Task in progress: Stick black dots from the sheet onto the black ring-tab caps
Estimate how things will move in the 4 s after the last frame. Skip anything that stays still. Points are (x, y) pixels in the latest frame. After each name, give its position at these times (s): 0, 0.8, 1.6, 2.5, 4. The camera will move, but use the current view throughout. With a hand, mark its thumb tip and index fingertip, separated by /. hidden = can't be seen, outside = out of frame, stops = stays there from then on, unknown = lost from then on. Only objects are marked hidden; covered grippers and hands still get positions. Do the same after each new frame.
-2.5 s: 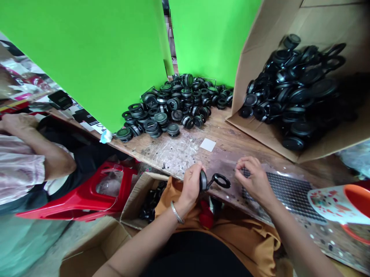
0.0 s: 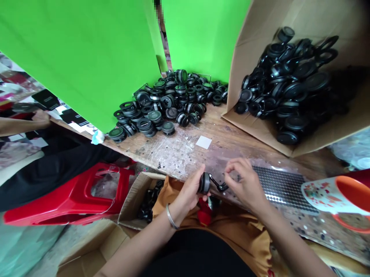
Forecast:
left hand: (206, 165)/(209, 178) (208, 167)/(210, 180) (207, 166)/(211, 181) (203, 163)/(209, 172) (200, 162)/(207, 171)
right hand: (228, 173)/(228, 175) (216, 177)/(217, 181) (216, 188)/(208, 179) (242, 174)/(242, 178) (238, 169)/(230, 171)

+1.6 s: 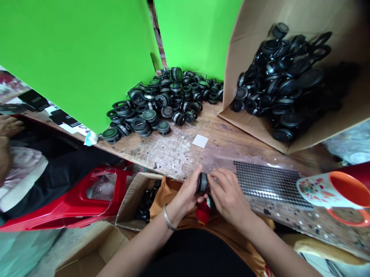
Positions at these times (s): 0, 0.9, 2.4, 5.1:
black ring-tab cap: (282, 135) (282, 135) (282, 135) (262, 135)
left hand: (203, 165)/(207, 180) (199, 162)/(205, 171) (196, 161)/(203, 170) (122, 172)/(126, 175)
right hand: (213, 187)/(204, 179) (239, 173)/(238, 176) (234, 167)/(226, 170) (263, 141)/(265, 134)

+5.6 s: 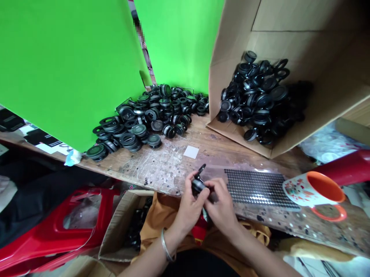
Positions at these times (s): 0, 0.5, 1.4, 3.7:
black ring-tab cap: (198, 183) (203, 204) (226, 229) hidden
left hand: (208, 188)/(199, 173) (196, 186)/(202, 186) (220, 234)/(223, 206) unknown
right hand: (204, 192)/(203, 186) (216, 218)/(210, 191) (224, 217)/(217, 213) unknown

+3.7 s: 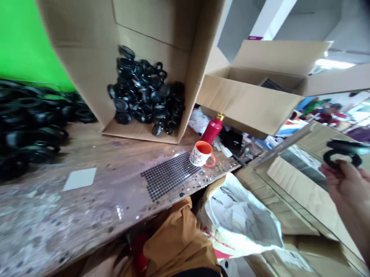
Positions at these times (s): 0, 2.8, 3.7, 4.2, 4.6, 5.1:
black ring-tab cap: (157, 129) (157, 129) (152, 133) (107, 202) (81, 268) (82, 272)

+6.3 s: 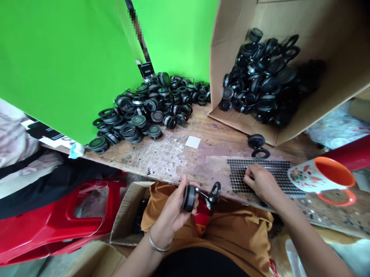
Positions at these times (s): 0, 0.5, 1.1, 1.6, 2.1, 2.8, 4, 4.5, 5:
black ring-tab cap: (195, 198) (201, 200) (197, 201) (200, 199) (193, 195) (195, 196) (195, 205) (196, 202) (196, 198)
left hand: (188, 175)/(197, 187) (193, 177)/(203, 188) (192, 179)/(200, 188) (195, 177)/(201, 188) (184, 174)/(191, 184) (180, 177)/(192, 187) (177, 196)/(188, 203) (178, 196)/(188, 202) (183, 188)/(190, 199)
right hand: (248, 175)/(250, 177) (211, 190)/(210, 194) (208, 201)/(197, 195) (238, 176)/(236, 179) (233, 176)/(233, 181) (210, 194)/(209, 197) (212, 213)/(205, 210) (215, 208)/(210, 206) (217, 207)/(211, 208)

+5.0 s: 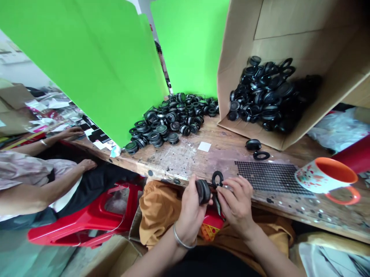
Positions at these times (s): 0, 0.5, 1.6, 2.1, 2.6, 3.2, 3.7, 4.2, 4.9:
black ring-tab cap: (206, 189) (207, 181) (208, 163) (210, 165) (213, 169) (212, 166) (211, 166) (213, 168) (211, 166)
left hand: (197, 173)/(202, 184) (202, 163)/(206, 173) (198, 149)/(207, 162) (203, 155)/(208, 162) (205, 155)/(212, 167) (203, 154)/(208, 164) (202, 154)/(207, 163) (204, 154)/(209, 167) (201, 155)/(205, 164)
right hand: (223, 192)/(218, 190) (223, 180)/(224, 166) (240, 172)/(239, 176) (238, 167)/(238, 169) (221, 171)/(220, 173) (238, 161)/(236, 163) (237, 162)/(237, 164) (225, 165)/(225, 167) (224, 169)/(217, 164)

